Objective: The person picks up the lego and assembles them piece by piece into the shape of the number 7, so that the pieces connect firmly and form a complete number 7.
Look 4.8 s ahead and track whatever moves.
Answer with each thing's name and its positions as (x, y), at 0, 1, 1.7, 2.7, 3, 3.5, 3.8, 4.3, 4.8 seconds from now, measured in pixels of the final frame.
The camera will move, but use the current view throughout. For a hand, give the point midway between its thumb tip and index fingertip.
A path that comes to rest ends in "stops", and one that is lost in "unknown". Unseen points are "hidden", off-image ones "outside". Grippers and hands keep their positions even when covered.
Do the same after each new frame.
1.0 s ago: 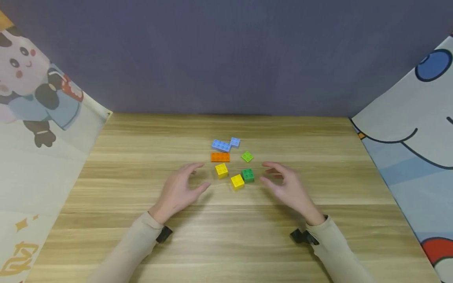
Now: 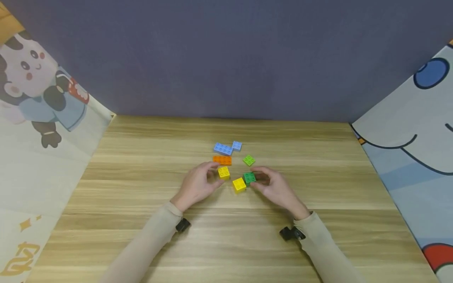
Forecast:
yellow square brick: (224, 173) (224, 176) (224, 177) (223, 178) (222, 179) stops
dark green square brick: (249, 178) (249, 177) (245, 171) (230, 170) (226, 170) stops
right hand: (252, 178) (253, 178) (249, 171) (233, 171) (229, 171) stops

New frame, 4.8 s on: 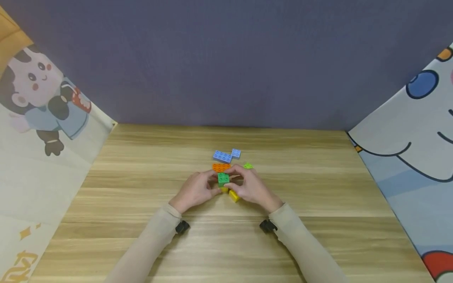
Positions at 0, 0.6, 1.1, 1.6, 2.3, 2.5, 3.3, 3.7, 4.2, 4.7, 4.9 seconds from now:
yellow square brick: (234, 196) (234, 196) (234, 196) (234, 196) (236, 193) (237, 194) (237, 194) (236, 194) (237, 187) (239, 180) (237, 176)
right hand: (225, 181) (226, 181) (226, 181) (233, 188) (237, 194) (238, 194) (238, 196) (238, 195) (240, 187) (242, 179) (240, 175)

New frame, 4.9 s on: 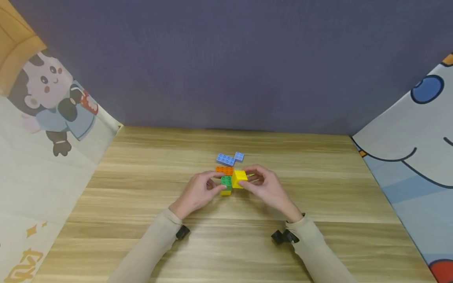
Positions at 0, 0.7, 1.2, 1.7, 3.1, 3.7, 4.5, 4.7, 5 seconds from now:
yellow square brick: (239, 178) (231, 176) stops
right hand: (242, 178) (233, 176) (229, 177) (229, 178) stops

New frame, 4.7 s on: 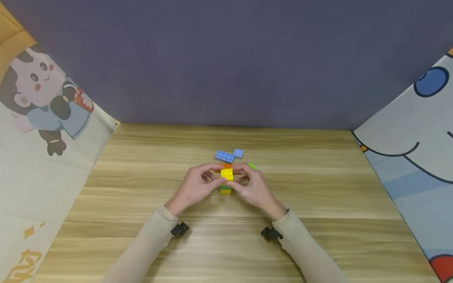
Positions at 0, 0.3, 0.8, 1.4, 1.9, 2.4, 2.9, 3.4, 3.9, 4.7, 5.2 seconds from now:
left hand: (227, 176) (227, 177) (229, 177) (231, 179) (231, 179) (228, 185) (220, 178) (218, 172) (220, 170) (224, 170) (224, 170)

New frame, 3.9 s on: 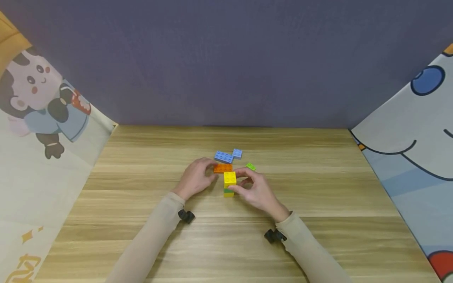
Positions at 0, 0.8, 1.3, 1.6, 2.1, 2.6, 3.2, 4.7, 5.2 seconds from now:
left hand: (219, 171) (223, 170) (223, 170) (223, 171) (223, 171) (219, 171) (216, 172) (222, 178) (224, 180)

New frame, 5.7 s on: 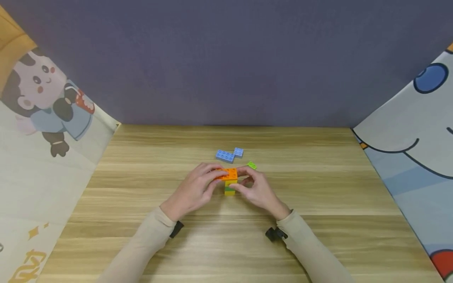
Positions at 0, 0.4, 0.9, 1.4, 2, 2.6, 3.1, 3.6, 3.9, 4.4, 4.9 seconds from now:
left hand: (226, 179) (225, 178) (224, 178) (226, 178) (226, 180) (226, 180) (226, 179) (229, 174) (237, 169) (245, 168) (252, 172)

